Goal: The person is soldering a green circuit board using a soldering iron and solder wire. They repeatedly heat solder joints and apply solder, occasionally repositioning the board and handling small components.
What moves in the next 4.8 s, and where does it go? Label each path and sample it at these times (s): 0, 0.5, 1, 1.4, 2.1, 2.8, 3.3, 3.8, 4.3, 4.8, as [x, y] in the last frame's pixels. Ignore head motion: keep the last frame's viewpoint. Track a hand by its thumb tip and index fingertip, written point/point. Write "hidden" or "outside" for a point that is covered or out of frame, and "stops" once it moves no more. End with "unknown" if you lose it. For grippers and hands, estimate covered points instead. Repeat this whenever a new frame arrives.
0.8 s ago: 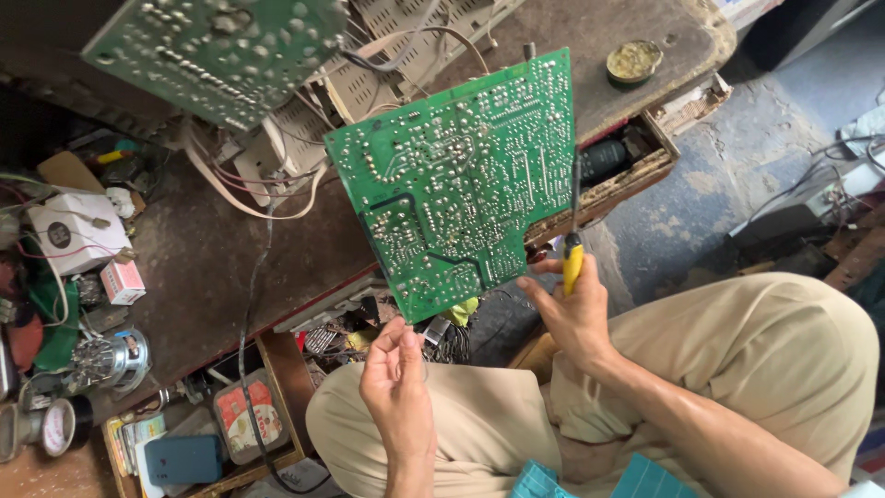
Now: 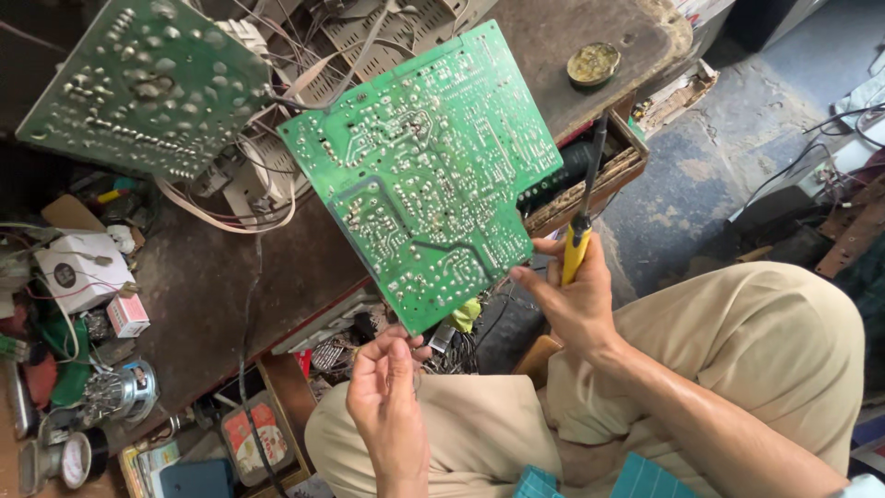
large green circuit board: [422, 177] [422, 162] [429, 145] stops
yellow-handled soldering iron: [582, 219] [570, 200] [590, 180] [592, 177] [615, 100] [565, 160] [540, 167] [536, 169] [534, 171] [543, 166]
thin solder wire: hidden [384, 303] [399, 253] [410, 219] [414, 174] stops
left hand: [396, 348]/[400, 338] [390, 307]/[389, 306] [390, 291]/[385, 287] [397, 249]/[390, 243] [405, 205]/[397, 204] stops
right hand: [515, 271]/[550, 247] [511, 255]/[545, 231] [526, 232]/[560, 210] [530, 230]/[564, 212] [605, 169]/[648, 121] [600, 181]/[612, 158] [576, 187]/[586, 164] [573, 187]/[579, 166] [570, 189]/[576, 165] [577, 185]/[585, 161]

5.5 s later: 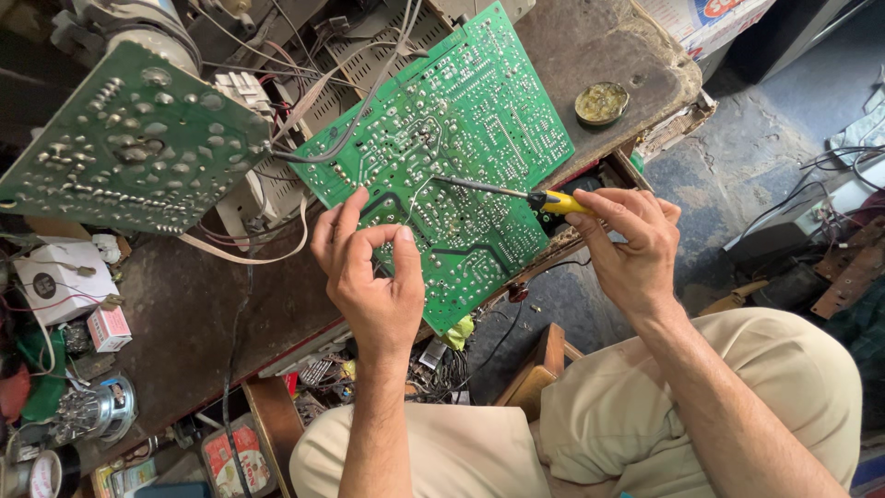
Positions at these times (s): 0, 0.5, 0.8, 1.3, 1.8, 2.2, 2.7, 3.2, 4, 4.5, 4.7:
yellow-handled soldering iron: [536, 199] [561, 188] [549, 204] [547, 207] [546, 208] [546, 207] [547, 208] [544, 205] [557, 207] stops
thin solder wire: [413, 199] [413, 202] [423, 212] [424, 213] [425, 212] [422, 209] [421, 208] [421, 208] [428, 215] stops
left hand: [403, 233]/[395, 235] [402, 235]/[392, 239] [407, 241]/[401, 245] [407, 241]/[401, 245] [411, 243]/[403, 246] [406, 238]/[399, 241] [406, 239]/[398, 239] [406, 238]/[398, 238] [412, 246]/[407, 249] stops
right hand: [571, 218]/[578, 195] [594, 209]/[605, 187] [587, 222]/[596, 201] [583, 225]/[591, 201] [583, 225]/[588, 202] [583, 226]/[590, 202] [585, 226]/[592, 204] [583, 225]/[590, 202] [598, 220]/[602, 198] stops

